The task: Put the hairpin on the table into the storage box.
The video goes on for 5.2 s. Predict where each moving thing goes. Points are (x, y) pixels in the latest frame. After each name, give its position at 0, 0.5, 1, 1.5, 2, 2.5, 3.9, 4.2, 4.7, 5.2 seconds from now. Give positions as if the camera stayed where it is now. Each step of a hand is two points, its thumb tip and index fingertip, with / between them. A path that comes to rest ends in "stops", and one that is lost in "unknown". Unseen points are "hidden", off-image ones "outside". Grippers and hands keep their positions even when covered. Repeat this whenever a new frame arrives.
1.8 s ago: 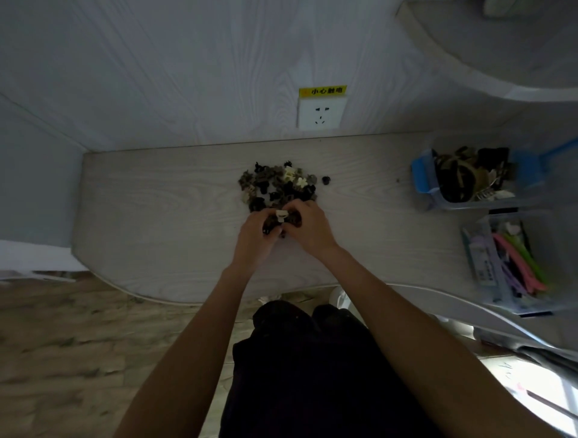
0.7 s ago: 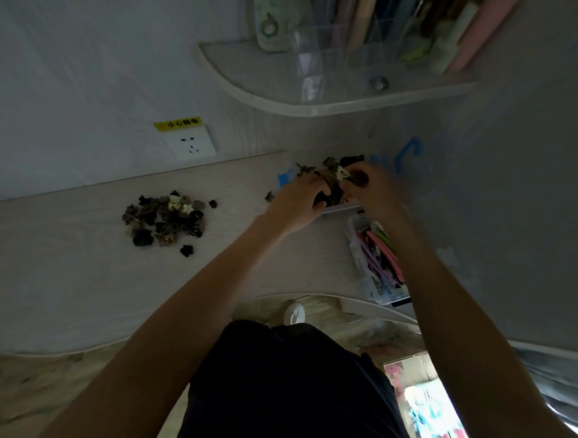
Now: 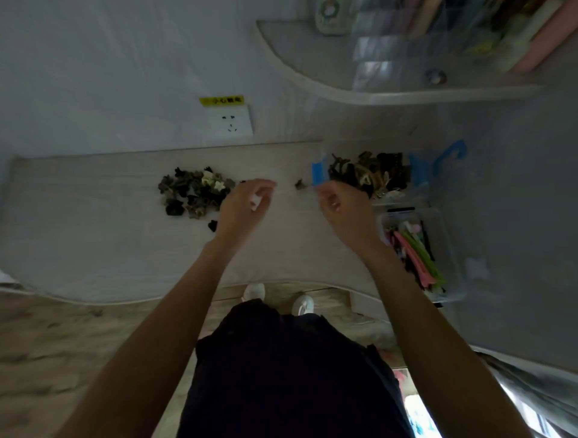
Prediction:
second bunch of small hair clips: hidden (196, 207) (205, 218) (207, 218) (303, 185) (384, 179) hidden hidden hidden hidden
third bunch of small hair clips: hidden hidden hidden hidden hidden (199, 187) (195, 202) (194, 207) (208, 209) (319, 159)
small brown hair clip: (300, 184) (272, 195) hidden hidden hidden hidden hidden hidden hidden hidden
left hand: (268, 193)/(274, 183) (197, 224)/(159, 189) (205, 231)/(196, 199) (204, 221)/(205, 205) (297, 193)/(300, 171) (363, 188)/(367, 171) (200, 214)/(191, 192) (206, 216)/(200, 196) (212, 212)/(217, 206) (318, 162)/(322, 157)
right hand: (323, 193)/(317, 186) (265, 208)/(269, 192) (200, 227)/(213, 200) (201, 225)/(208, 206) (296, 192)/(304, 170) (403, 188)/(407, 160) (212, 223)/(229, 195) (203, 223)/(220, 198) (218, 215)/(223, 203) (327, 165)/(334, 155)

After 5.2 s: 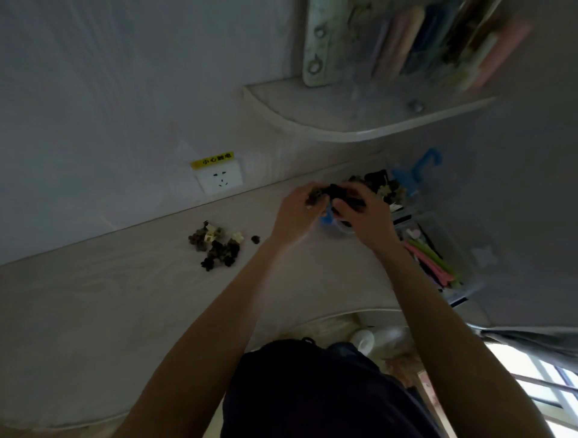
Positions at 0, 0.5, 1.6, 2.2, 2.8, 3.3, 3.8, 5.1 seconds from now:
third bunch of small hair clips: (335, 196) (358, 187) hidden hidden hidden hidden hidden hidden
fourth bunch of small hair clips: (221, 253) (221, 253) (221, 264) (231, 269) (307, 212) (371, 197) hidden hidden
fifth bunch of small hair clips: (206, 236) (206, 236) (206, 236) (206, 236) (206, 236) (206, 236) (206, 236) (277, 248)
left hand: (325, 197)/(325, 192) (342, 193)/(347, 179) (224, 275)/(209, 242) (234, 281)/(225, 255) (308, 224)/(304, 200) (357, 209)/(362, 192) (231, 243)/(227, 222) (267, 249)/(263, 240)
right hand: (336, 198)/(338, 188) (362, 193)/(363, 180) (221, 274)/(237, 250) (231, 276)/(233, 262) (315, 217)/(314, 206) (377, 210)/(389, 182) (263, 255)/(262, 229) (282, 253)/(287, 241)

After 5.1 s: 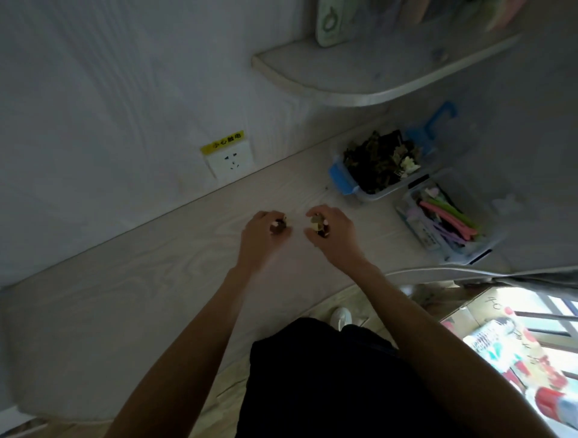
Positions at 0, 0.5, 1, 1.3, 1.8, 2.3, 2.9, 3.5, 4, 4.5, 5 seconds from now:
fifth bunch of small hair clips: (300, 226) (394, 155) hidden hidden hidden hidden hidden hidden hidden hidden hidden
clear storage box with blue latches: (380, 163) (380, 163) (388, 161) (384, 164) (384, 160) (387, 161) (387, 161) (395, 164) (392, 165) (386, 162) (387, 166)
left hand: (289, 228)/(284, 219) (375, 163)/(364, 143) (369, 188)/(343, 153) (367, 189)/(346, 154) (389, 179)/(381, 167) (388, 196)/(384, 170) (381, 195)/(369, 164) (371, 167)/(367, 154) (364, 188)/(334, 161) (358, 189)/(332, 159) (363, 189)/(335, 162)
right hand: (306, 231)/(309, 217) (404, 156)/(409, 139) (373, 184)/(358, 175) (404, 167)/(394, 158) (412, 161)/(405, 166) (412, 178)/(404, 165) (407, 166)/(404, 143) (422, 176)/(412, 165) (359, 159)/(354, 141) (350, 171)/(338, 161) (476, 153)/(465, 142)

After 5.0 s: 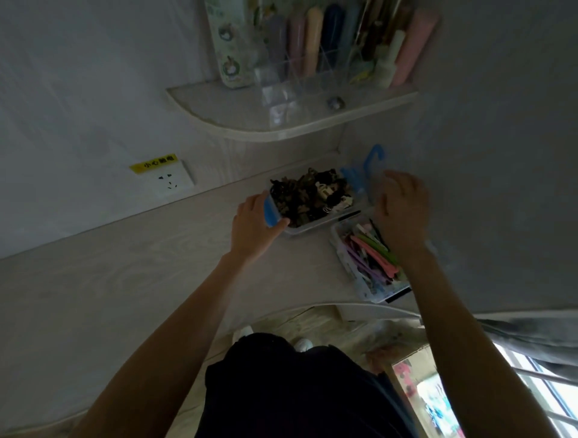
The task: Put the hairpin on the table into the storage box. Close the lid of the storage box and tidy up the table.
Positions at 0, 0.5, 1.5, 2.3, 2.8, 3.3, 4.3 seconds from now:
clear lid with blue handle: (376, 163) (374, 165) (308, 189) (302, 189) stops
clear lid with bear sticker: (419, 243) (419, 243) (419, 243) (419, 243) (419, 243) (417, 248) (365, 269)
clear box with black latches holding long colorful clips: (371, 258) (371, 258) (371, 258) (371, 258) (371, 258) (372, 261) (363, 279)
left hand: (287, 217)/(265, 189) (286, 220)/(264, 193) (282, 214)/(261, 195) (273, 211)/(261, 196) (271, 208)/(250, 191) (354, 254)/(333, 235) (331, 263)/(328, 247)
right hand: (386, 193)/(379, 182) (376, 182)/(379, 172) (349, 186)/(353, 176) (340, 191)/(349, 177) (359, 192)/(357, 175) (430, 260)/(435, 234) (404, 296)/(404, 284)

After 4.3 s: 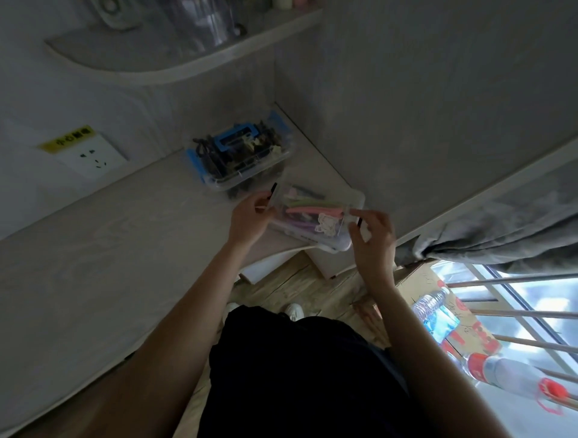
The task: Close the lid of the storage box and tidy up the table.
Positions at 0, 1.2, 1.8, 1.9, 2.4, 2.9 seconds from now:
clear storage box with blue latches: (241, 155) (241, 155) (241, 155) (241, 155) (241, 155) (246, 168)
clear lid with bear sticker: (317, 210) (312, 214) (248, 122) (236, 119) (233, 117) (237, 112)
clear box with black latches holding long colorful clips: (312, 217) (312, 222) (252, 138) (243, 139) (239, 135) (242, 128)
left hand: (280, 208)/(275, 195) (275, 219)/(268, 198) (213, 155)/(202, 134) (204, 147)/(204, 144) (202, 150)/(200, 146) (219, 173)/(214, 170)
right hand: (352, 224)/(351, 213) (351, 226)/(357, 207) (299, 116)/(295, 102) (286, 114)/(278, 94) (281, 105)/(275, 109) (288, 169)/(276, 153)

